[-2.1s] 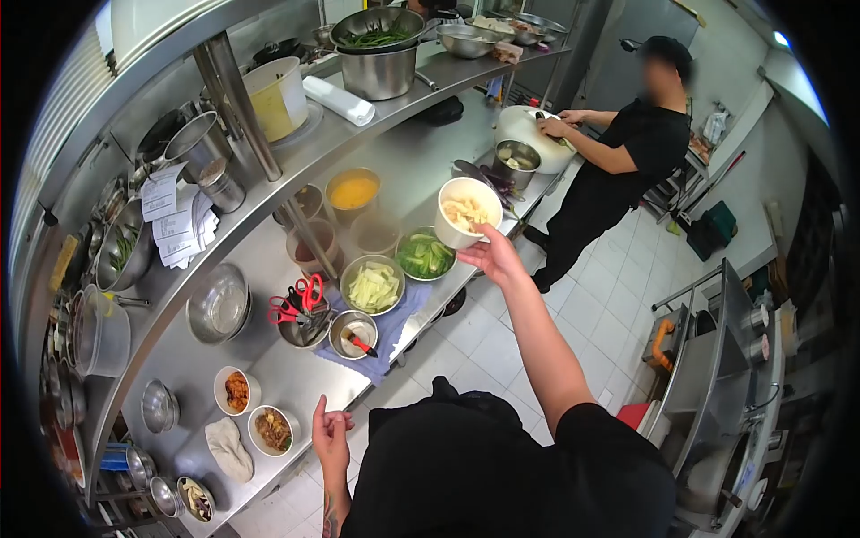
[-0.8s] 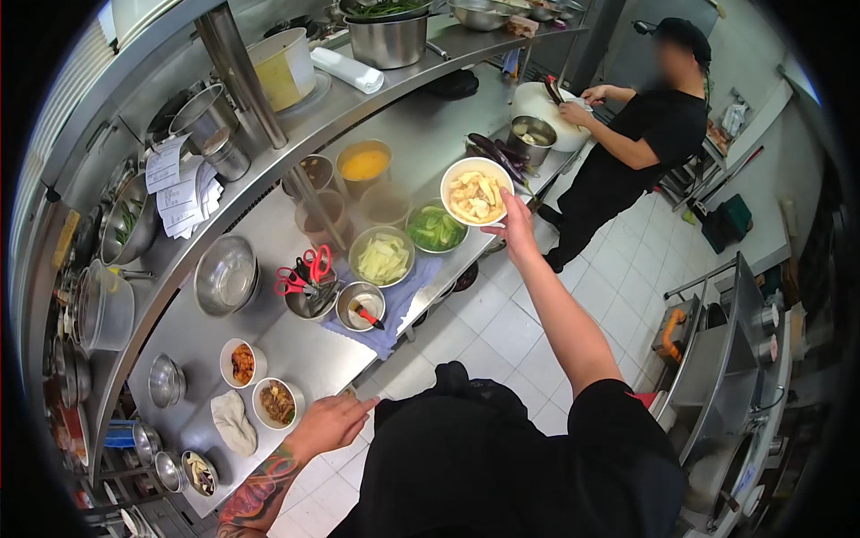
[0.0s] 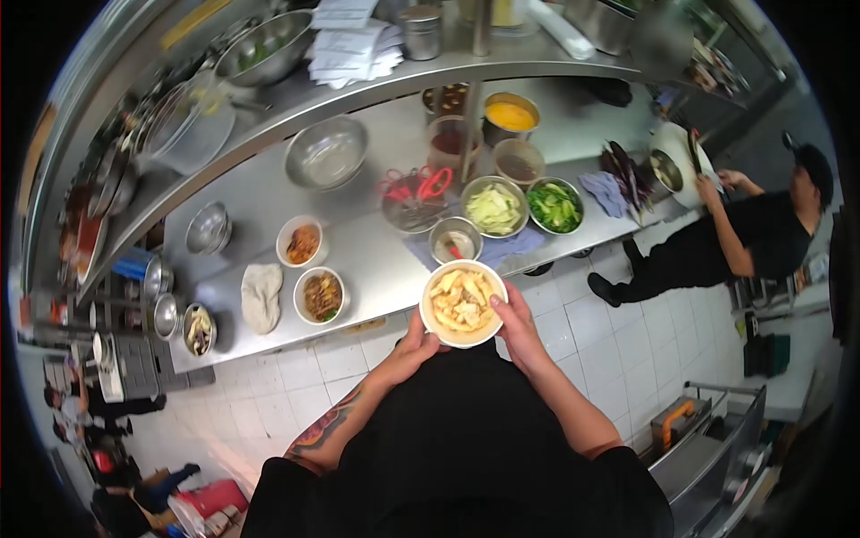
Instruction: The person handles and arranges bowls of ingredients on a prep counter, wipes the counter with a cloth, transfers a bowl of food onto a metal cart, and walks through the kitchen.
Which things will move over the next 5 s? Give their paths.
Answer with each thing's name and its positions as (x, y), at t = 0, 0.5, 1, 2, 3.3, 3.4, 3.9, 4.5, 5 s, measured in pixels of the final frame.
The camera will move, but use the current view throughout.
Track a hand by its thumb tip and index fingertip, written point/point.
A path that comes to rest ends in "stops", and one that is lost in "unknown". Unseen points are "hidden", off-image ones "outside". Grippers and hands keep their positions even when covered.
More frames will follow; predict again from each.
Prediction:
white tub of pale yellow food: (464, 303) (385, 279) (356, 253) stops
white tub of brown meat: (321, 296) (321, 296) (321, 296) (340, 259) (358, 209) stops
white tub of orange-red food: (301, 242) (301, 242) (301, 242) (301, 242) (299, 238) (298, 238) (307, 232) (316, 229) (315, 234)
left hand: (442, 332)/(426, 296) (384, 300)/(378, 290) (362, 332)/(353, 321) (336, 285)/(327, 278) (317, 264)/(316, 241) (321, 260)/(324, 239) (339, 234)/(340, 223) (344, 237)/(340, 224) (440, 335)/(445, 328)
right hand: (498, 292)/(497, 275) (474, 308)/(476, 289) (526, 343)/(539, 326) (534, 356)/(536, 356) (546, 364)/(546, 365) (545, 359)/(545, 360) (537, 397)/(537, 394) (549, 370)/(549, 372) (549, 380)/(549, 383)

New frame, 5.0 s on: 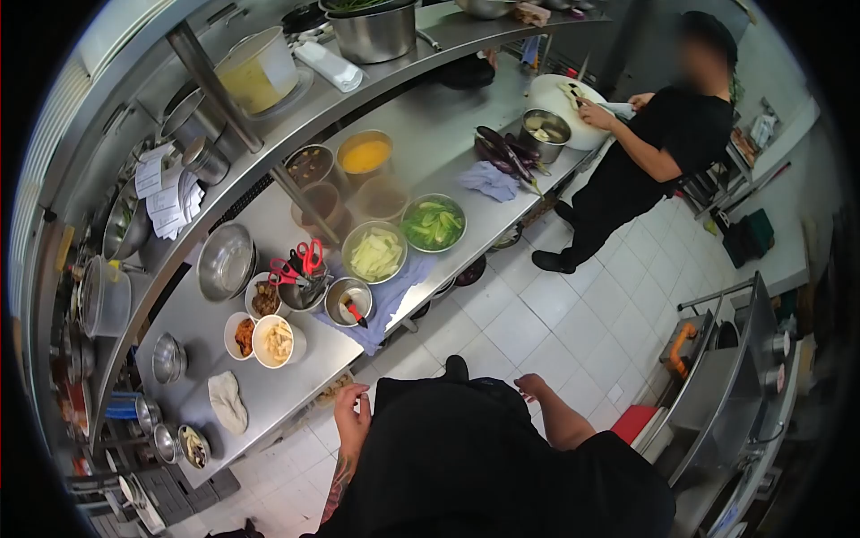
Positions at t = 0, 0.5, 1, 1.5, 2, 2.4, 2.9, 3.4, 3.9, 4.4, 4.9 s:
left hand: (359, 391)/(360, 384) (332, 470)/(331, 474) (337, 459)/(322, 453) (234, 422)/(225, 415) (336, 503)/(329, 496) (340, 531)/(337, 529) (334, 500)/(332, 497) (311, 491)/(315, 493) (339, 492)/(337, 487) (399, 431)/(394, 425) (387, 441)/(384, 433)
right hand: (514, 380)/(517, 382) (504, 355)/(506, 356) (499, 362)/(502, 361) (473, 422)/(473, 420) (446, 408)/(452, 406) (401, 417)/(410, 412) (394, 440)/(407, 449) (432, 439)/(443, 446) (504, 437)/(497, 452) (530, 443)/(527, 461) (526, 442)/(524, 462)

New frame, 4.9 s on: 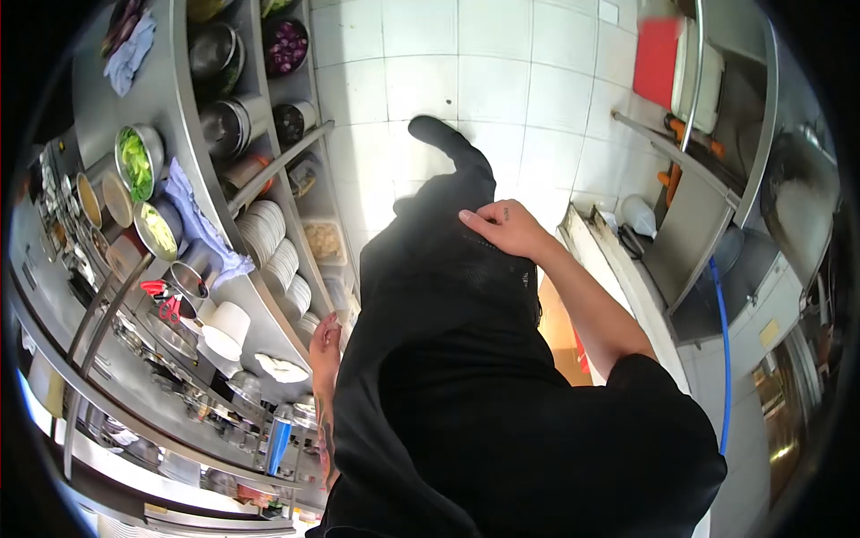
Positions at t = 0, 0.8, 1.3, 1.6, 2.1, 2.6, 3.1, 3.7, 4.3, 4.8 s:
left hand: (336, 322)/(333, 310) (385, 340)/(384, 333) (413, 314)/(418, 310) (389, 329)/(393, 323) (404, 315)/(409, 310) (390, 325)/(395, 319) (388, 336)/(395, 329) (383, 343)/(391, 334) (383, 323)/(396, 316) (385, 327)/(400, 321)
right hand: (464, 210)/(493, 232) (462, 140)/(482, 157) (405, 168)/(423, 169) (423, 182)/(440, 180) (423, 179)/(445, 174) (408, 188)/(433, 185) (409, 186)/(431, 185) (414, 182)/(434, 174) (445, 167)/(461, 168) (426, 159)/(444, 159)

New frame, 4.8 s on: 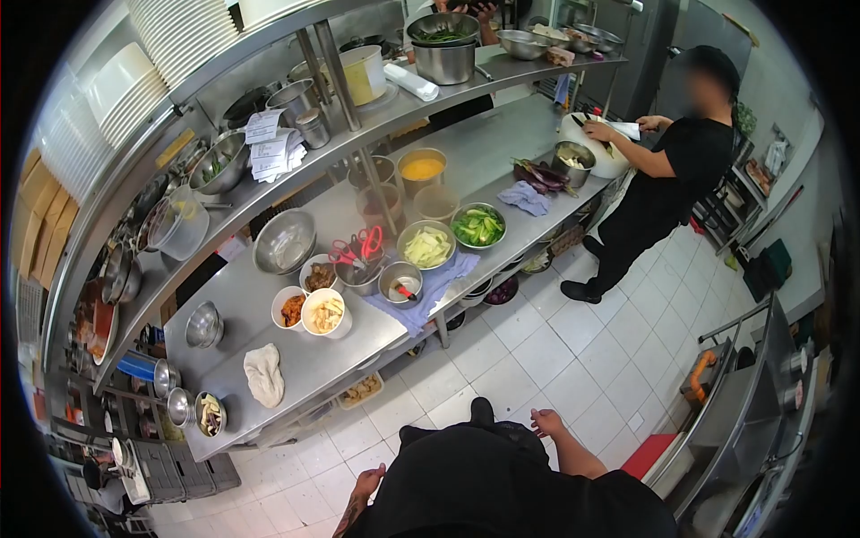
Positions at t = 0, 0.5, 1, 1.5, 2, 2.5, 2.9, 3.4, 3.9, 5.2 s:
right hand: (532, 408)/(532, 417) (528, 413)/(529, 425) (524, 411)/(525, 423) (525, 404)/(526, 417) (521, 414)/(529, 423) (522, 414)/(531, 420) (519, 415)/(528, 421) (511, 414)/(518, 420) (508, 416)/(511, 418) (510, 415)/(509, 416)

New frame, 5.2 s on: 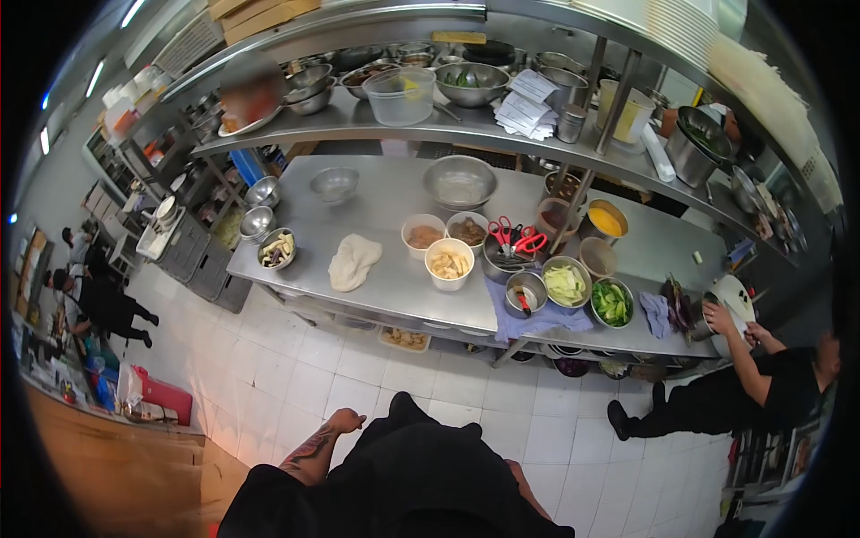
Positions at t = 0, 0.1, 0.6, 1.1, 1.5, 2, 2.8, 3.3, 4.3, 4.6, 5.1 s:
left hand: (365, 414)/(359, 426) (363, 420)/(357, 432) (363, 433)/(356, 435) (308, 361)/(308, 363) (288, 406)/(286, 413) (252, 313)/(254, 316) (202, 137)/(202, 133) (201, 127)/(204, 120) (239, 380)/(238, 368) (259, 430)/(255, 431) (254, 395)/(252, 391)
right hand: (498, 460)/(495, 460) (501, 457)/(498, 456) (516, 439)/(513, 436) (473, 433)/(473, 433) (377, 317)/(379, 322) (343, 277)/(354, 279) (337, 287)/(348, 290) (340, 294)/(350, 290) (335, 292)/(351, 279) (339, 293)/(351, 279) (344, 333)/(351, 335)

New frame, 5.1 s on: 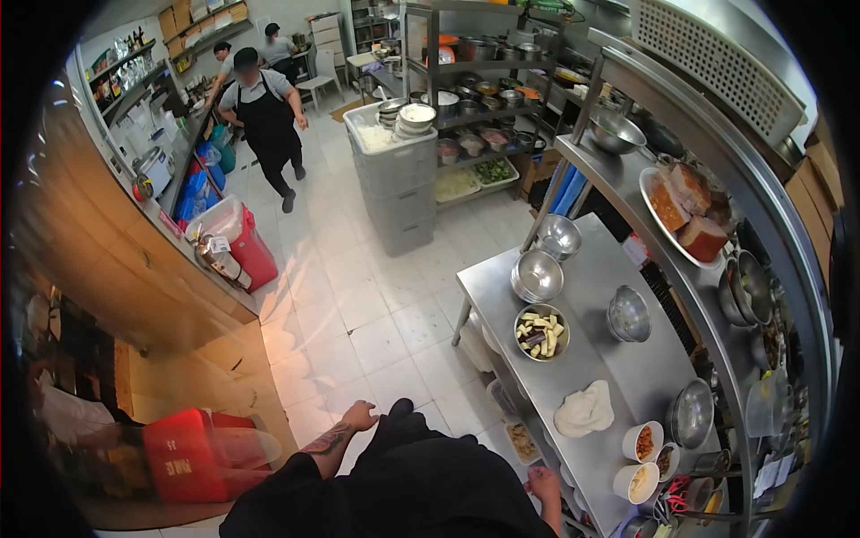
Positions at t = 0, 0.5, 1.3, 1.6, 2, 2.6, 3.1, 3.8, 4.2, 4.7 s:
left hand: (376, 415)/(373, 403) (315, 329)/(312, 323) (307, 243)/(301, 237) (311, 262)/(306, 256) (368, 400)/(367, 400) (355, 387)/(353, 388) (358, 411)/(356, 412) (334, 392)/(332, 392) (321, 385)/(320, 385) (347, 371)/(346, 372)
right hand: (530, 468)/(530, 469) (484, 501)/(487, 499) (479, 499)/(479, 501) (499, 479)/(496, 482) (492, 477)/(490, 479) (504, 469)/(502, 471) (497, 461)/(497, 465) (487, 448)/(487, 453) (477, 461)/(477, 465) (475, 470)/(474, 474)

